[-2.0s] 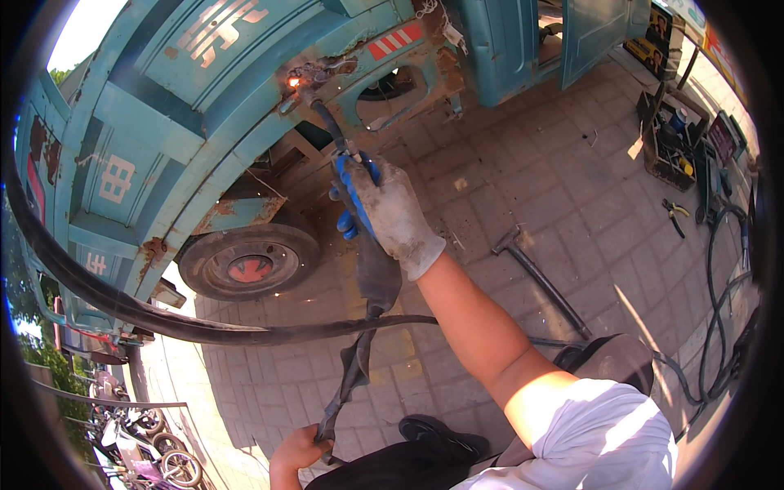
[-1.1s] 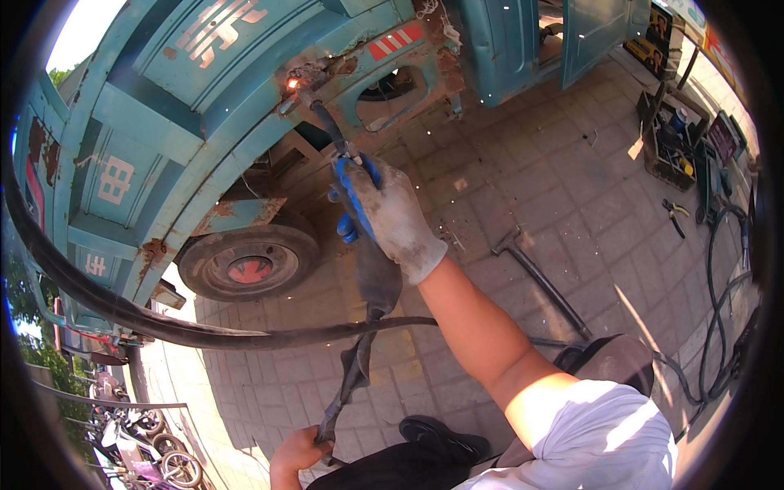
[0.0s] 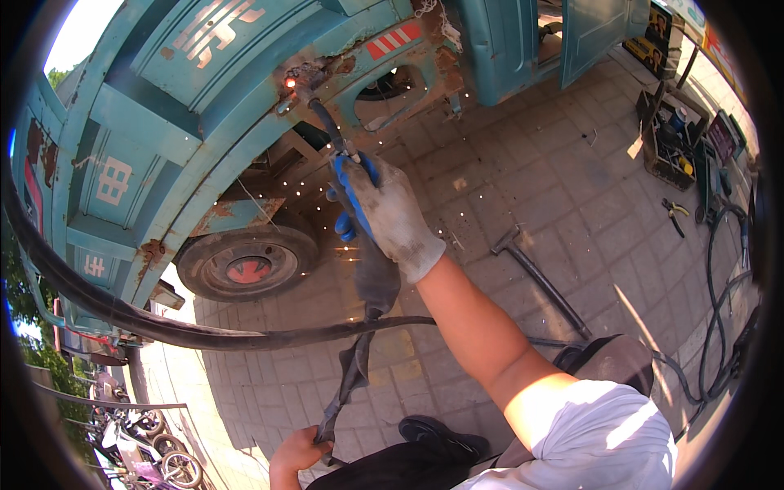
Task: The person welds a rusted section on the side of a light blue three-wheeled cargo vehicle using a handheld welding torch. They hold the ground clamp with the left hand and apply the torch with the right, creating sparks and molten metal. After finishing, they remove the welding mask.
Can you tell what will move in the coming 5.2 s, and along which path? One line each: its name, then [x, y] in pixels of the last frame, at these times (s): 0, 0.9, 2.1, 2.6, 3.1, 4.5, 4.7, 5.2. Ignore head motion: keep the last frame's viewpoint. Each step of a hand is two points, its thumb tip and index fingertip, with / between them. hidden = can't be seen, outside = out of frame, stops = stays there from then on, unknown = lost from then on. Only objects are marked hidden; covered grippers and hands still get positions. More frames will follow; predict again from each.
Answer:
right hand: [342, 161]/[334, 164] [342, 159]/[332, 164] [343, 159]/[333, 164] [348, 164]/[338, 172] [347, 158]/[335, 164] [327, 172]/[330, 187] [326, 173]/[328, 187] [334, 169]/[332, 170]

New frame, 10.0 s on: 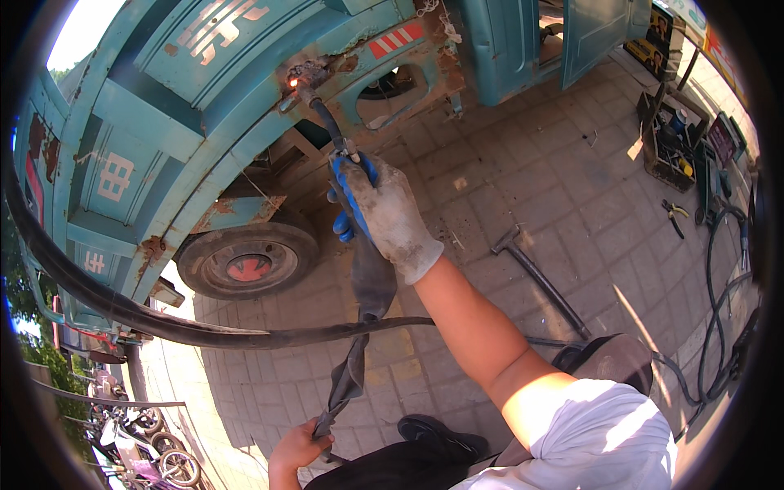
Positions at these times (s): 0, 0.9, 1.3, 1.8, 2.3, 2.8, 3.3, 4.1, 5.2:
right hand: [343, 161]/[332, 169] [336, 165]/[329, 170] [340, 162]/[332, 169] [336, 164]/[330, 170] [344, 164]/[340, 176] [339, 165]/[336, 185] [338, 167]/[334, 170] stops

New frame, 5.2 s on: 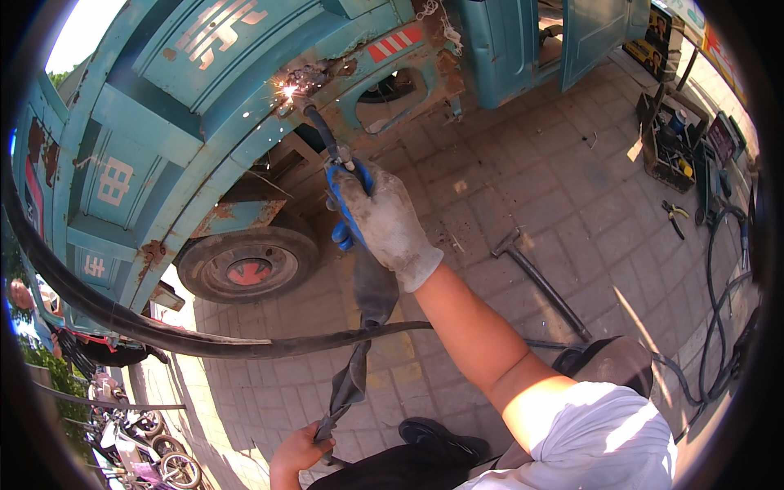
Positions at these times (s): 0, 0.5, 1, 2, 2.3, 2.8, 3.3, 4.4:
welding torch with blue handle: [339, 173] [347, 175] [342, 173] [346, 176] [349, 179] stops

